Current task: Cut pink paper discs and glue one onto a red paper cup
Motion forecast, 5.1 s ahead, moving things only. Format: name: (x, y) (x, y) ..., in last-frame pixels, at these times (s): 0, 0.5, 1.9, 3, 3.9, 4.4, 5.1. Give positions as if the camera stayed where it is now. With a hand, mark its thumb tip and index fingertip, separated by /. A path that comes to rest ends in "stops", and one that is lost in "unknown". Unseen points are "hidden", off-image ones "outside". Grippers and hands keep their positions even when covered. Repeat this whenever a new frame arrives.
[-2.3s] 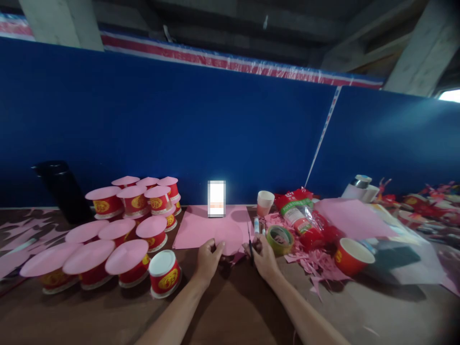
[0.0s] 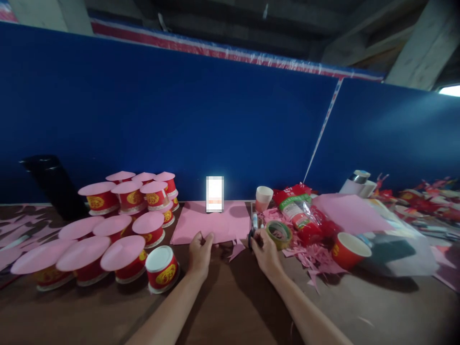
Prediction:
pink paper disc: (216, 228) (222, 233) stops
black-handled scissors: (252, 231) (250, 240) (243, 242) stops
left hand: (214, 233)/(212, 238) (218, 235)/(218, 241) (219, 234)/(221, 239) (219, 235)/(220, 240) (219, 234)/(220, 240) (218, 234)/(220, 237) (221, 235)/(220, 233)
right hand: (253, 239)/(255, 242) (242, 243)/(244, 234) (239, 249)/(236, 242) stops

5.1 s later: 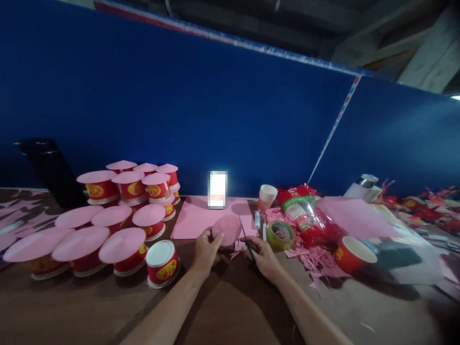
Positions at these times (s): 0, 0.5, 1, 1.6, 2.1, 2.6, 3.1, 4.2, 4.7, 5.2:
pink paper disc: (226, 230) (229, 234) (234, 242) (283, 317) (273, 296) (264, 281) (247, 254) (232, 237) (230, 237) (226, 234)
black-handled scissors: (247, 241) (248, 243) (257, 232) (253, 242) (256, 246) (253, 235) (251, 225) (253, 239) (252, 242) (247, 242)
left hand: (224, 232)/(222, 229) (224, 231)/(225, 234) (229, 238)/(229, 242) (279, 321)/(285, 305) (264, 291)/(273, 284) (257, 272)/(260, 271) (241, 251)/(241, 250) (229, 237)/(229, 236) (230, 238)/(229, 235) (227, 234)/(226, 232)
right hand: (241, 248)/(240, 240) (242, 247)/(241, 242) (257, 235)/(249, 232) (250, 241)/(246, 236) (249, 241)/(246, 236) unknown

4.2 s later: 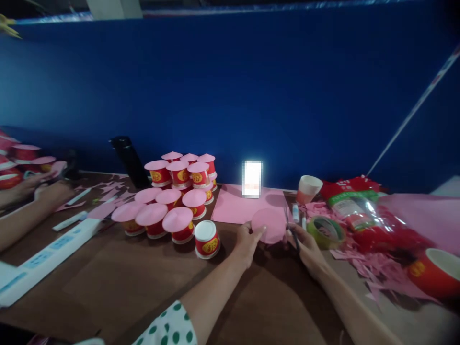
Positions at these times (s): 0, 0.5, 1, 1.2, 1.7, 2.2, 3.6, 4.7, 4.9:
right hand: (284, 234)/(283, 227) (286, 235)/(282, 229) (282, 239)/(277, 229) (282, 239)/(277, 229) (281, 239)/(276, 230) stops

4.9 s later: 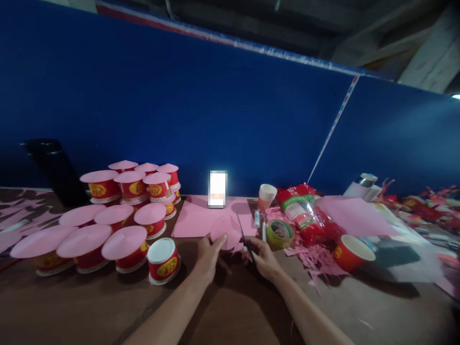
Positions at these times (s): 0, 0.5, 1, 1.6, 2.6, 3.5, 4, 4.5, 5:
right hand: (241, 250)/(239, 242) (241, 249)/(239, 241) (242, 247)/(241, 240) (243, 246)/(254, 250) (247, 239)/(252, 243) (248, 239)/(256, 244) (251, 238)/(257, 244) (251, 240)/(254, 236) (246, 243)/(248, 229)

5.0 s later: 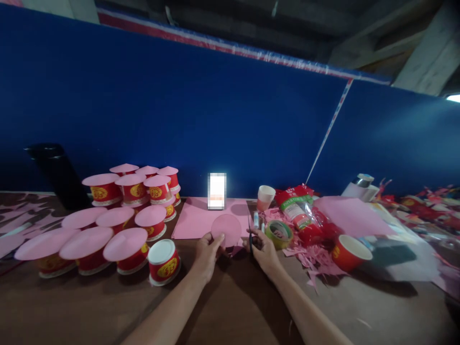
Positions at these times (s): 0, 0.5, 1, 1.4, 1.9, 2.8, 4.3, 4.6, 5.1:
right hand: (245, 243)/(246, 230) (242, 244)/(243, 233) (242, 244)/(242, 235) (242, 244)/(242, 235) (244, 244)/(241, 236) (241, 248)/(237, 239) stops

